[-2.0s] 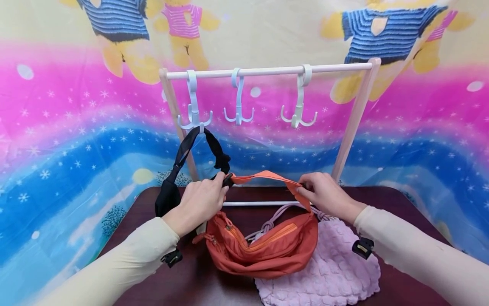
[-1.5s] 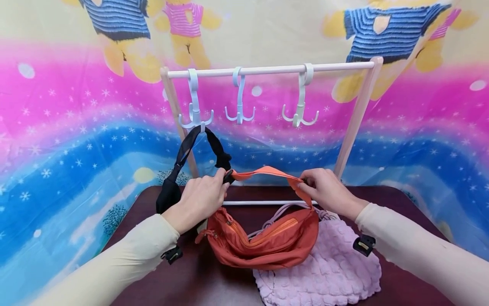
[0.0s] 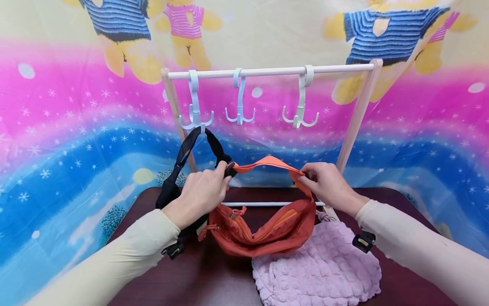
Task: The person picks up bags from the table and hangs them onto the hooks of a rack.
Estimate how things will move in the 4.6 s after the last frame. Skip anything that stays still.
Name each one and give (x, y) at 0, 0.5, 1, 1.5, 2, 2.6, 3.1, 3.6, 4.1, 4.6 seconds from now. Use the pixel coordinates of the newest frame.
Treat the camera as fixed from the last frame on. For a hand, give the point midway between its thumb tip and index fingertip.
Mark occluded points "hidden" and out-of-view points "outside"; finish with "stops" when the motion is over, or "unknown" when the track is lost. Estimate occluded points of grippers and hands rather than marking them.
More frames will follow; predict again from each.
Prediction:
orange crescent shoulder bag: (261, 235) (262, 227) (262, 225) (262, 223) (262, 222) (262, 220) (261, 219) stops
left hand: (230, 176) (231, 172) (232, 169) (232, 168) (233, 165) (232, 163) (230, 162) (229, 160) stops
right hand: (301, 179) (302, 177) (303, 174) (302, 171) (302, 169) unknown

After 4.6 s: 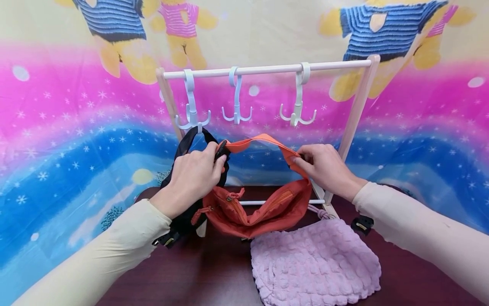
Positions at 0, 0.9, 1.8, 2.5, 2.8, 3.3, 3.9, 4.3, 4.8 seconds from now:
orange crescent shoulder bag: (256, 217) (252, 215) (248, 214) (245, 212) (243, 210) (241, 207) (238, 207) (236, 205) (233, 205)
left hand: (224, 157) (219, 152) (215, 149) (211, 145) (210, 140) (209, 136) (206, 134) stops
right hand: (296, 162) (292, 158) (288, 156) (284, 151) (283, 149) (280, 143) (276, 140) (272, 141) (268, 143)

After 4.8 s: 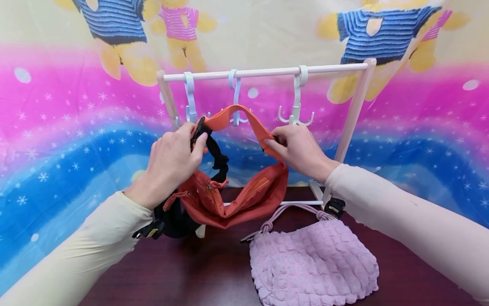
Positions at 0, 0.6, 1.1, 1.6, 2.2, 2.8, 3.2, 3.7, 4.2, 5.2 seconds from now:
left hand: (204, 135) (205, 135) (204, 136) (205, 137) (206, 139) (206, 141) (206, 143) (207, 146) (211, 149) (214, 152)
right hand: (267, 144) (265, 143) (262, 144) (262, 144) (262, 148) (262, 150) (262, 153) stops

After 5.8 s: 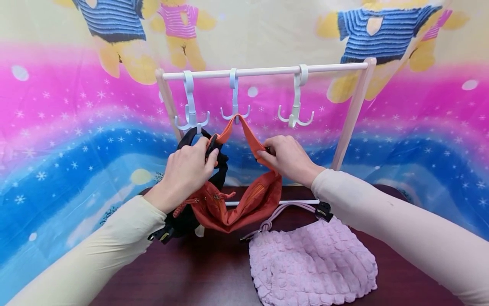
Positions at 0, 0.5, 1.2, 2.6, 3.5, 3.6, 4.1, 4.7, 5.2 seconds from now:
left hand: (215, 152) (216, 152) (217, 153) (221, 155) (222, 156) stops

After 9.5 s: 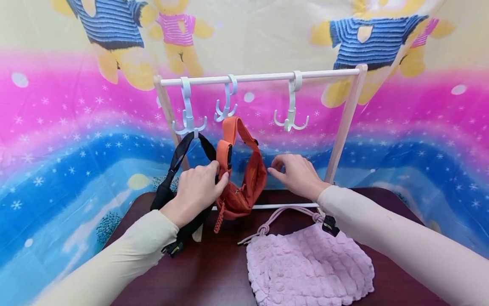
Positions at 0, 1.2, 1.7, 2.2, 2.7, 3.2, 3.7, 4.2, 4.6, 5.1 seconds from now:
left hand: (224, 176) (231, 182) (235, 186) (240, 191) (245, 195) (251, 199) (254, 206) (258, 212) (259, 215) (259, 219)
right hand: (271, 170) (278, 182) (282, 186) (289, 190) (293, 194) (296, 198) (297, 202) (300, 204) (302, 206) (305, 206)

